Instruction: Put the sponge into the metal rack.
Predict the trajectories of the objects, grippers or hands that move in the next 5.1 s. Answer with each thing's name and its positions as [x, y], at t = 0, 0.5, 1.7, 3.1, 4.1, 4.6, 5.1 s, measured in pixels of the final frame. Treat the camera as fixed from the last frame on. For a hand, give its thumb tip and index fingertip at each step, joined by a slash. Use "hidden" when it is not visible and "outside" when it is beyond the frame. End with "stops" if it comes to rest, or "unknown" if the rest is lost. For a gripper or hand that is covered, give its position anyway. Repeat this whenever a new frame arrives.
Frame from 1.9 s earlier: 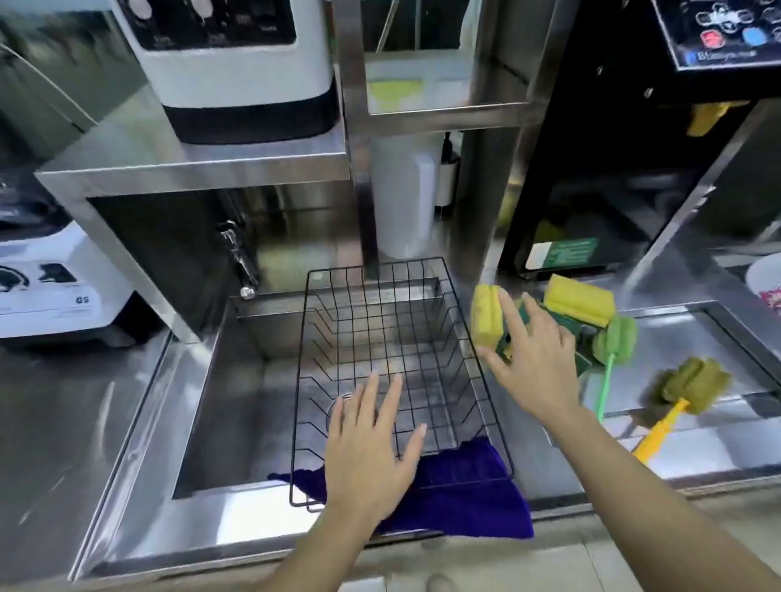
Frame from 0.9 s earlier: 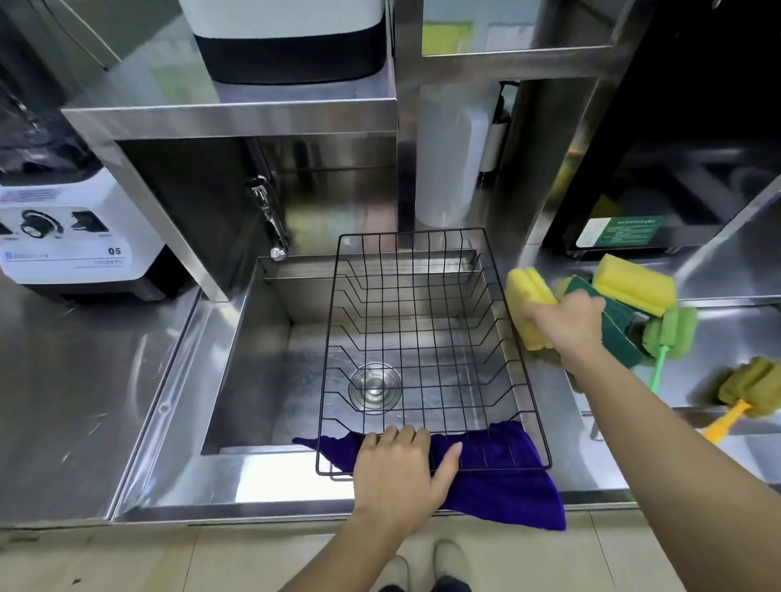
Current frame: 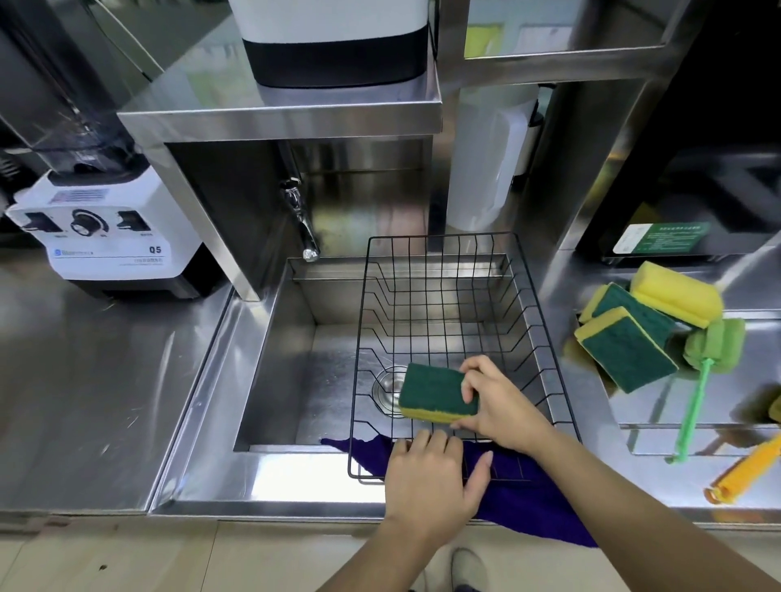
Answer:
green and yellow sponge: [437, 393] [426, 415] stops
green and yellow sponge: [625, 349] [625, 349] [638, 290] [409, 370] [420, 366] stops
green and yellow sponge: [632, 310] [632, 310] [632, 310] [632, 310] [624, 314] [624, 309] [502, 255]
left hand: [482, 452]/[448, 466] [479, 453]/[447, 467] [526, 456]/[488, 458] [492, 456]/[456, 460] [573, 464]/[525, 441] [552, 459]/[506, 455] [474, 420]/[443, 439]
right hand: [448, 426]/[467, 401] [438, 419]/[433, 384] [623, 288]/[653, 277] [426, 352]/[430, 331] [596, 348]/[633, 324] [627, 333]/[652, 307] [502, 266]/[524, 243]

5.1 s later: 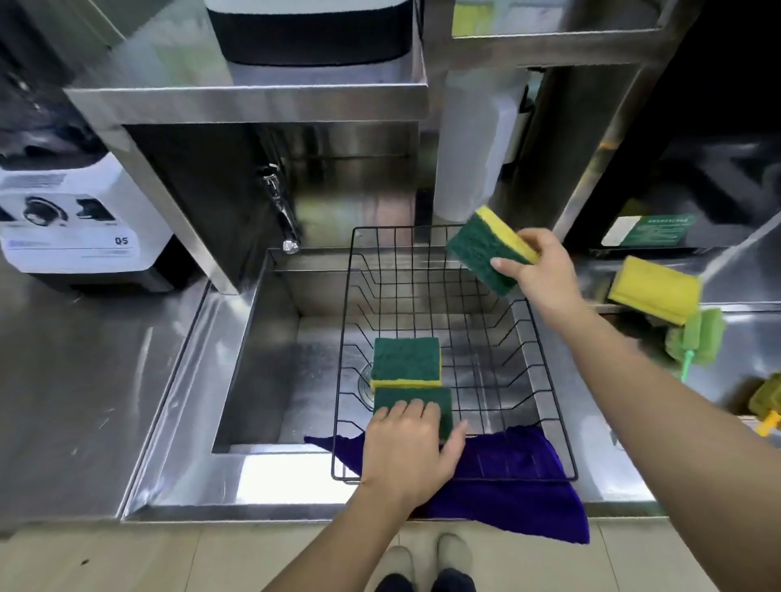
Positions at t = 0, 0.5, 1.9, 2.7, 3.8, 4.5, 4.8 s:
green and yellow sponge: [491, 249] [405, 306] [401, 319] stops
dark green and yellow sponge: [655, 290] [655, 290] [670, 290] [601, 299] [418, 248] [402, 273] [398, 281]
left hand: [460, 419]/[429, 438] [451, 418]/[422, 437] [560, 456]/[523, 460] [558, 446]/[523, 457] [490, 435]/[464, 446] [474, 435]/[461, 446] [475, 439]/[462, 450]
right hand: [490, 260]/[513, 236] [415, 297]/[424, 286] [617, 264]/[636, 252] [608, 282]/[653, 278] [427, 273]/[439, 239] [426, 288]/[421, 256] [410, 295]/[410, 272]

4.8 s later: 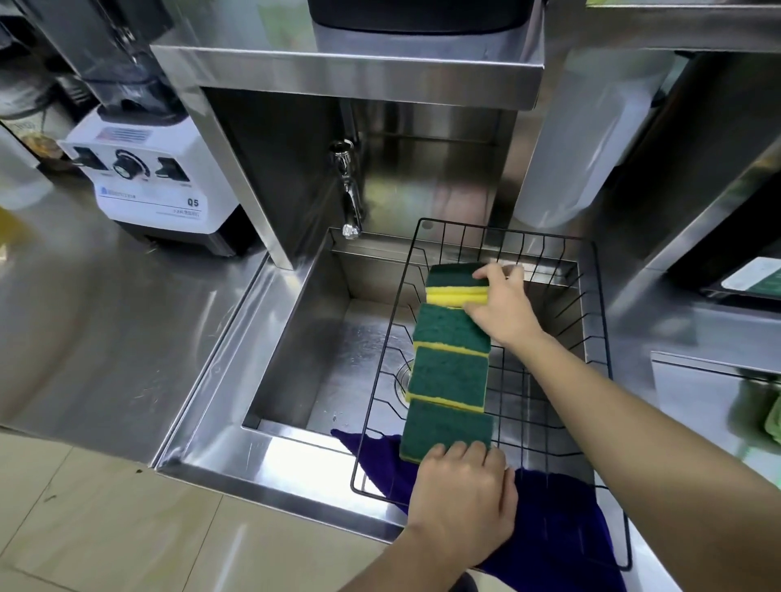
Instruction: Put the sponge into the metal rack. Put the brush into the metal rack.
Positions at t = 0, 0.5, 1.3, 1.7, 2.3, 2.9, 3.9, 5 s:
green sponge brush: [775, 421] [775, 421] [775, 421] outside outside [507, 355] stops
yellow sponge brush with orange handle: outside outside outside outside outside outside outside [589, 311]
left hand: [513, 486]/[495, 493] [513, 476]/[494, 490] [635, 553]/[572, 523] [647, 555]/[586, 504] [605, 543]/[551, 500] [546, 531]/[500, 516] [638, 565]/[585, 508] [580, 541]/[530, 484]
right hand: [469, 303]/[473, 278] [467, 303]/[478, 300] [629, 300]/[633, 290] [771, 447]/outside [752, 329]/[747, 344] [505, 385]/[507, 375] outside [573, 351]/[579, 354]

